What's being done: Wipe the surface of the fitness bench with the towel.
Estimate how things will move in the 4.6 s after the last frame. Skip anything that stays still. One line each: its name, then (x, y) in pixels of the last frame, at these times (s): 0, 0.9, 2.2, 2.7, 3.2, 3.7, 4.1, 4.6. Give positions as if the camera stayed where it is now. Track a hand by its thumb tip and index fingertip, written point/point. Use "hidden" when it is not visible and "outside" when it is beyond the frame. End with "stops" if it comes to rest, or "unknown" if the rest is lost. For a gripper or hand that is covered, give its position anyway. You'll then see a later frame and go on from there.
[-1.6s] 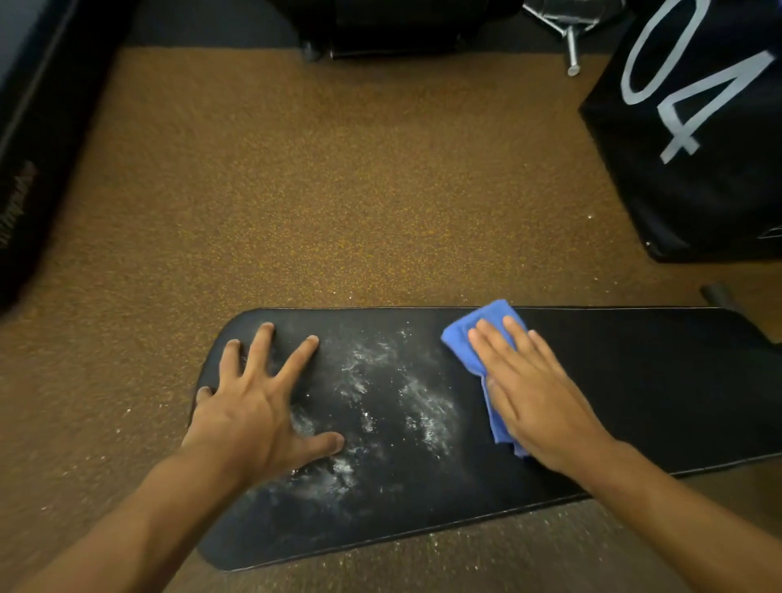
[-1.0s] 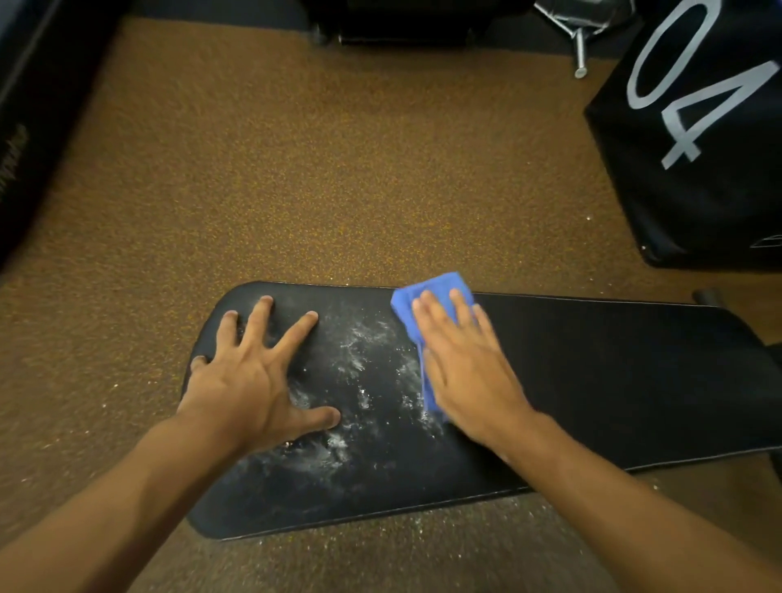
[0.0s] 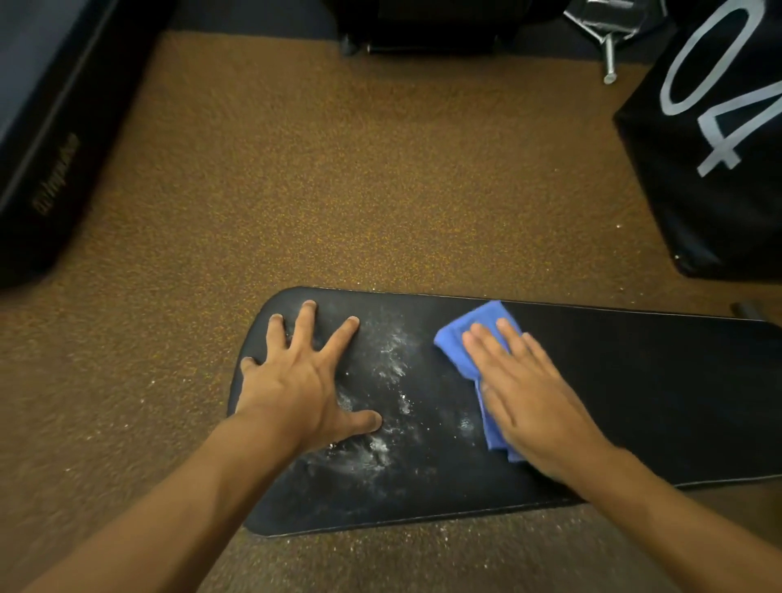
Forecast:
blue towel: (494, 373) (471, 332) (474, 378) (468, 450) (500, 455) (492, 407) (477, 388) (457, 391)
right hand: (491, 384)/(471, 338) (461, 329)/(453, 290) (462, 392)/(455, 343) (469, 481)/(447, 420) (503, 482)/(478, 424) (485, 417)/(475, 365) (468, 394)/(462, 346) (444, 406)/(439, 354)

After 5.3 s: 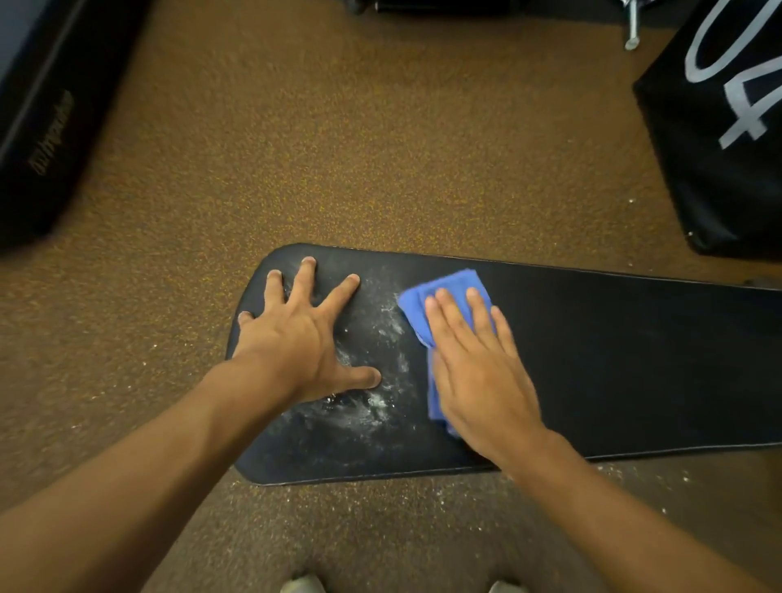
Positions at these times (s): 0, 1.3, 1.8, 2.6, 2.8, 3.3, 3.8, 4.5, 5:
blue towel: (455, 342) (412, 290) (398, 284) (382, 276) (397, 316) (410, 301) (382, 279) (376, 284) (343, 277)
left hand: (383, 378)/(355, 270) (352, 399)/(316, 285) (353, 399)/(315, 290) (349, 398)/(313, 291) (348, 396)/(312, 288) (349, 397)/(313, 289) (349, 399)/(314, 291) (346, 397)/(277, 289) (347, 397)/(275, 289)
right hand: (443, 348)/(440, 300) (403, 292)/(394, 251) (384, 286)/(383, 245) (373, 276)/(370, 236) (399, 331)/(373, 287) (407, 307)/(391, 267) (374, 277)/(372, 239) (373, 288)/(356, 250) (334, 274)/(329, 233)

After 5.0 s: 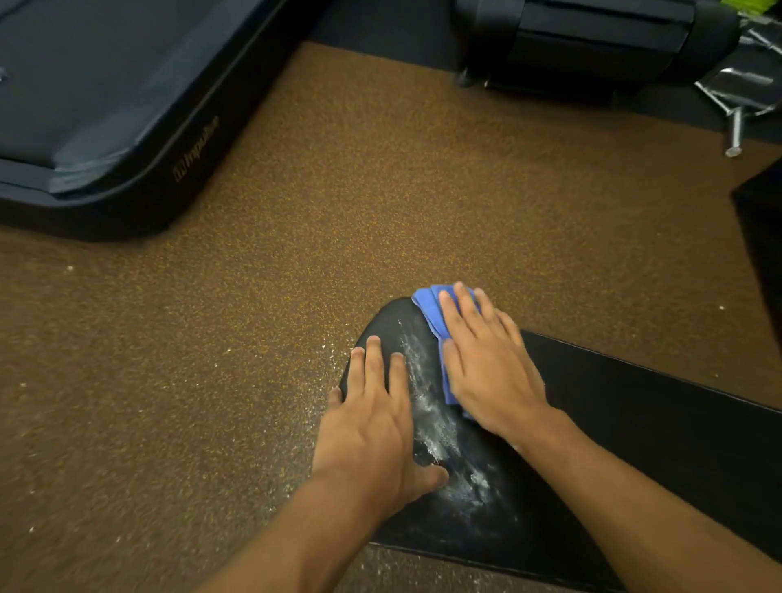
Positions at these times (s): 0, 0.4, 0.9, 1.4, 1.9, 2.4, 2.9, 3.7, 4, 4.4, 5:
blue towel: (457, 340) (452, 342) (430, 331) (421, 343) (435, 329) (433, 351) (422, 379) (428, 428) (417, 416) (418, 393) (416, 434)
left hand: (452, 467)/(398, 340) (453, 466)/(396, 340) (452, 465)/(384, 340) (449, 463)/(375, 342) (451, 464)/(376, 342) (442, 400)/(380, 340) (389, 294)/(388, 336) (476, 355)/(453, 300) stops
right hand: (452, 337)/(449, 295) (445, 344)/(445, 296) (414, 342)/(404, 302) (422, 362)/(400, 325) (423, 326)/(410, 293) (423, 380)/(404, 335) (422, 401)/(392, 361) (418, 458)/(386, 409) (403, 433)/(373, 385) (397, 405)/(378, 356) (422, 462)/(381, 421)

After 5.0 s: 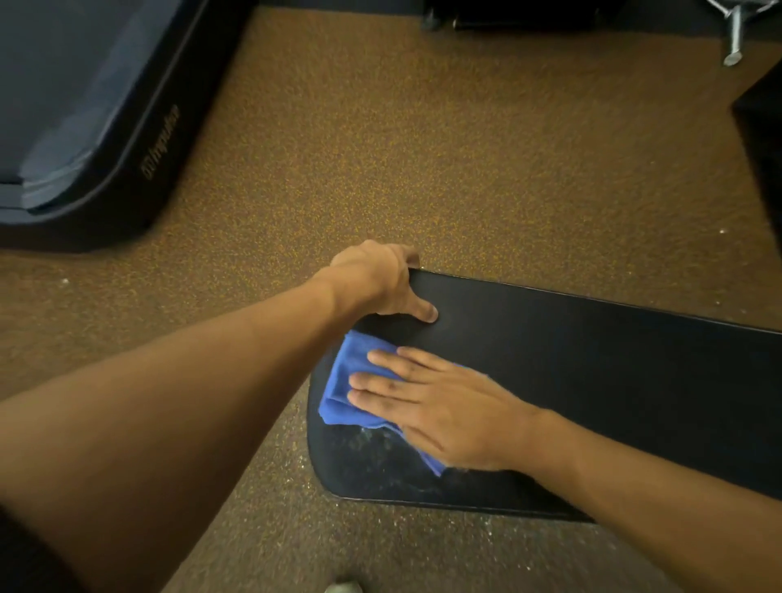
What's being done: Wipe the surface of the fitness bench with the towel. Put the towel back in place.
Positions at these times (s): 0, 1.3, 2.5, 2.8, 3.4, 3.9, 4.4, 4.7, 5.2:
blue towel: (391, 397) (372, 393) (359, 461) (373, 438) (412, 455) (426, 441) (483, 469) (501, 453) (510, 420)
left hand: (443, 315)/(418, 267) (444, 313)/(418, 265) (442, 315)/(417, 264) (443, 315)/(418, 262) (451, 359)/(437, 280) (452, 360)/(437, 279) (450, 358)/(434, 279) (451, 358)/(434, 279) (452, 351)/(438, 279)
right hand: (399, 422)/(357, 389) (351, 407)/(325, 365) (358, 498)/(315, 456) (363, 471)/(326, 424) (414, 483)/(373, 435) (423, 477)/(387, 424) (489, 502)/(447, 454) (500, 484)/(461, 435) (511, 446)/(479, 401)

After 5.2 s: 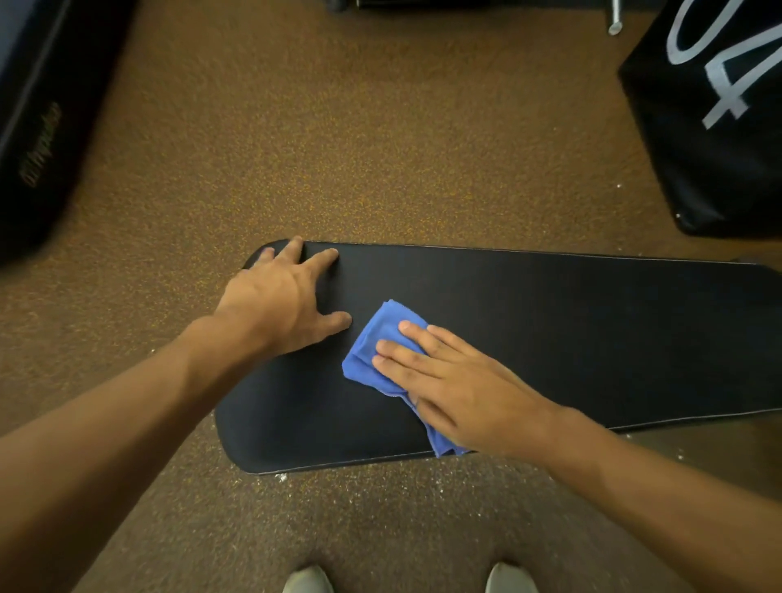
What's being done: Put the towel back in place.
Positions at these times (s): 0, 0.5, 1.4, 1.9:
blue towel: (413, 370) (429, 382) outside outside
left hand: (353, 315)/(336, 249) (411, 333)/(424, 317) outside outside
right hand: (415, 393)/(384, 358) (477, 383)/(483, 363) outside outside

